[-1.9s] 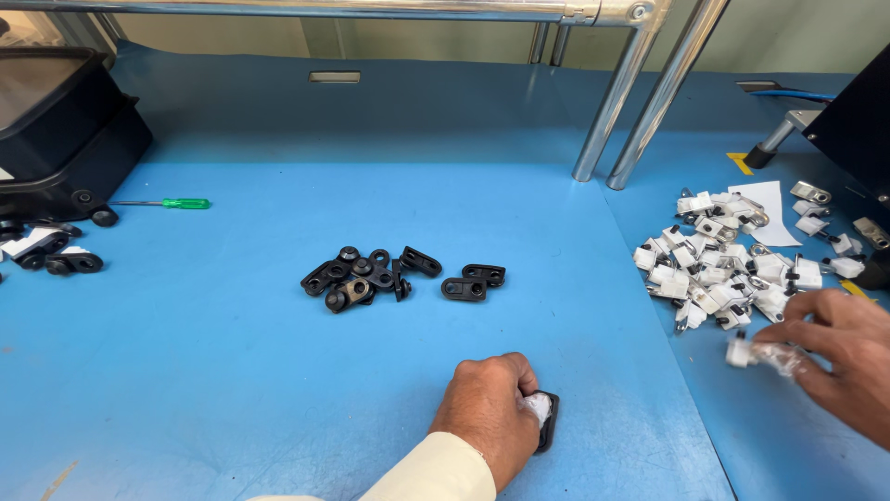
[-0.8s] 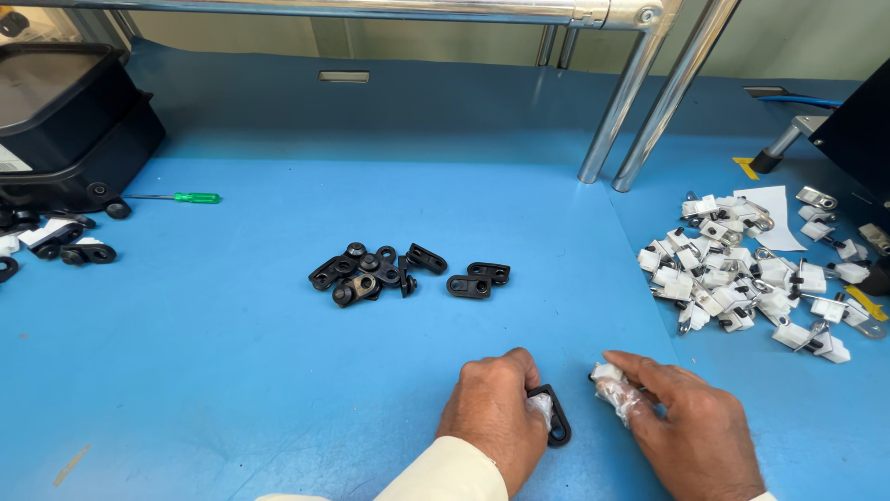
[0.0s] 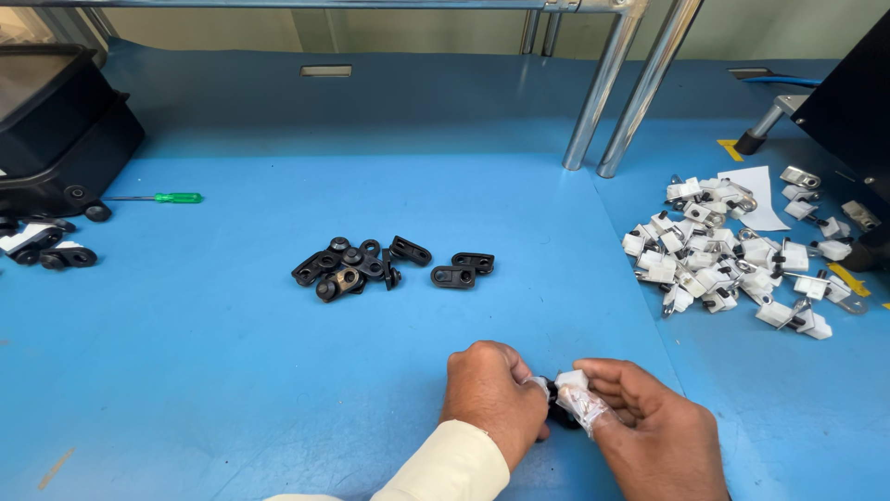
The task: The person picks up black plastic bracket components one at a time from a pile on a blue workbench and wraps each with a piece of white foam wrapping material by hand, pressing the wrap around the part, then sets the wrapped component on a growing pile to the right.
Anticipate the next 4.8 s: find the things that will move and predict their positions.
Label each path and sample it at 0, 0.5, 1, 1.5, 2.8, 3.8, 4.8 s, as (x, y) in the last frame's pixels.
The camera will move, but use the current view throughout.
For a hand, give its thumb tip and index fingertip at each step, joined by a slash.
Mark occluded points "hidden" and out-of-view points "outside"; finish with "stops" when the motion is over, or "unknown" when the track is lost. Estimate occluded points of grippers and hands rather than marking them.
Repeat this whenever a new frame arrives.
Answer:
black plastic bracket: (559, 406) (539, 393) (549, 400) (541, 387) hidden (520, 368) (499, 362)
white block with metal tab: (572, 384) (549, 395) (553, 378) (551, 373) (552, 371) (527, 356) (491, 349)
left hand: (533, 389)/(534, 401) (524, 381)/(530, 390) (528, 392)/(533, 366) (530, 401)/(518, 374) (537, 397)/(520, 385) (514, 396)/(514, 343) (490, 380)/(481, 339)
right hand: (589, 405)/(585, 366) (567, 414)/(554, 369) (562, 389)/(559, 359) (571, 375)/(553, 357) (551, 372)/(547, 359) (550, 350)/(537, 371) (550, 361)/(525, 375)

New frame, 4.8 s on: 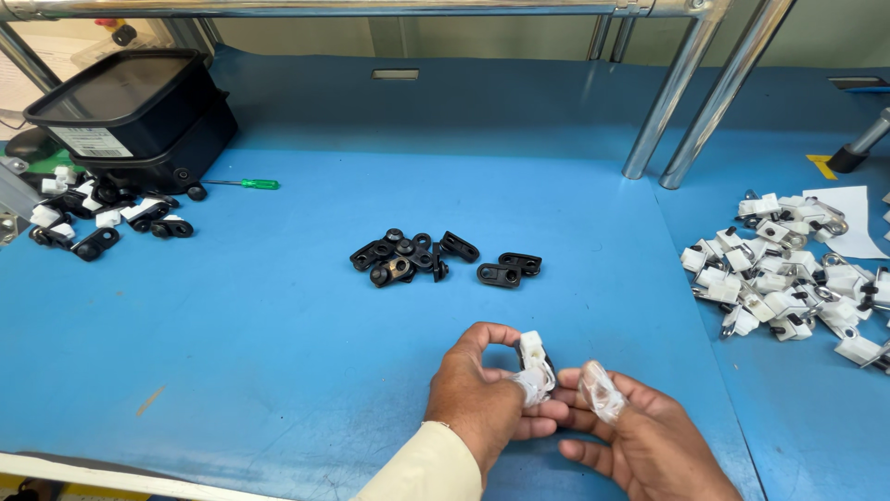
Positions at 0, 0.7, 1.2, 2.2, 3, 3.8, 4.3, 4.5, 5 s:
black plastic bracket: (540, 367) (546, 352) (549, 339) (560, 362) (574, 345) (576, 355) (570, 349) (566, 350) (569, 365)
white block with metal tab: (533, 354) (539, 343) (540, 332) (547, 359) (559, 345) (563, 358) stops
left hand: (529, 384)/(523, 342) (535, 375)/(529, 333) (550, 356)/(534, 329) (541, 360)/(552, 350) (553, 342)/(556, 345) (556, 359)/(573, 371) (558, 358)/(562, 366) (554, 354)/(565, 370) (540, 377)/(570, 372)
right hand: (593, 375)/(567, 386) (591, 353)/(561, 371) (594, 364)/(565, 369) (593, 363)/(578, 365) (618, 351)/(587, 365) (609, 366)/(588, 372) (606, 373)/(578, 375) (598, 366)/(576, 377) (600, 365)/(583, 364)

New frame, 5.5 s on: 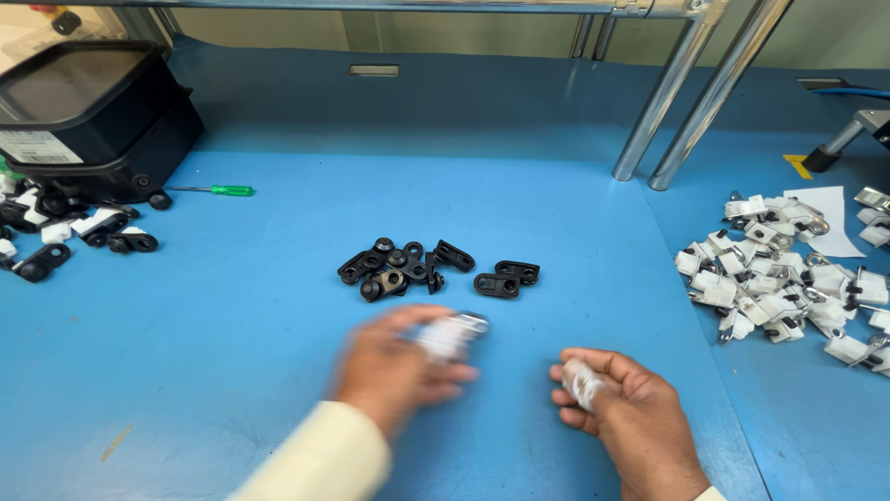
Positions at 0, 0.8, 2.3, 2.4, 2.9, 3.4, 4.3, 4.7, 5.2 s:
black plastic bracket: (462, 331) hidden (84, 270) stops
white block with metal tab: (449, 333) hidden hidden hidden (77, 288) stops
black plastic bracket: (496, 285) (496, 285) (590, 421) (589, 422) (592, 419) (585, 428) (588, 419) (600, 425) (590, 423)
white block with metal tab: (882, 359) (882, 359) outside outside (803, 386) (791, 384) (609, 403) (620, 403) (608, 401)
left hand: (434, 344)/(445, 314) (125, 286)/(42, 243) (564, 425)/(574, 401) (564, 424)/(574, 402) (573, 422)/(572, 400) (570, 420)/(566, 409) (568, 405)/(564, 395) (572, 404)/(565, 408) (566, 404)/(566, 410)
right hand: (576, 367)/(563, 363) (556, 281)/(548, 258) outside/(880, 335) outside (829, 419)/(803, 355) (799, 407)/(819, 378) (611, 420)/(616, 375) (622, 422)/(627, 381) (597, 415)/(605, 374)

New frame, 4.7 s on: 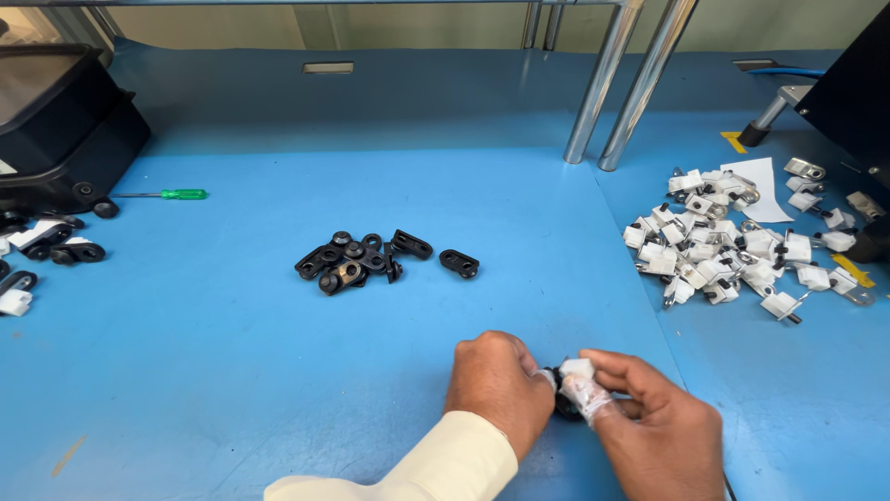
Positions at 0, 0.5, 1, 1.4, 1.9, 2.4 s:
black plastic bracket: (562, 397) (551, 396) (538, 372) (546, 396) (540, 394) (541, 372)
white block with metal tab: (576, 372) (563, 371) (551, 377) stops
left hand: (538, 381)/(532, 385) (533, 381)/(533, 387) (525, 381)/(527, 368) (528, 393)/(532, 369) (531, 389)/(522, 371) (535, 389)/(519, 384)
right hand: (588, 394)/(591, 355) (563, 390)/(569, 350) (559, 405)/(555, 361) (571, 386)/(564, 360) (564, 381)/(557, 362) (551, 390)/(546, 366)

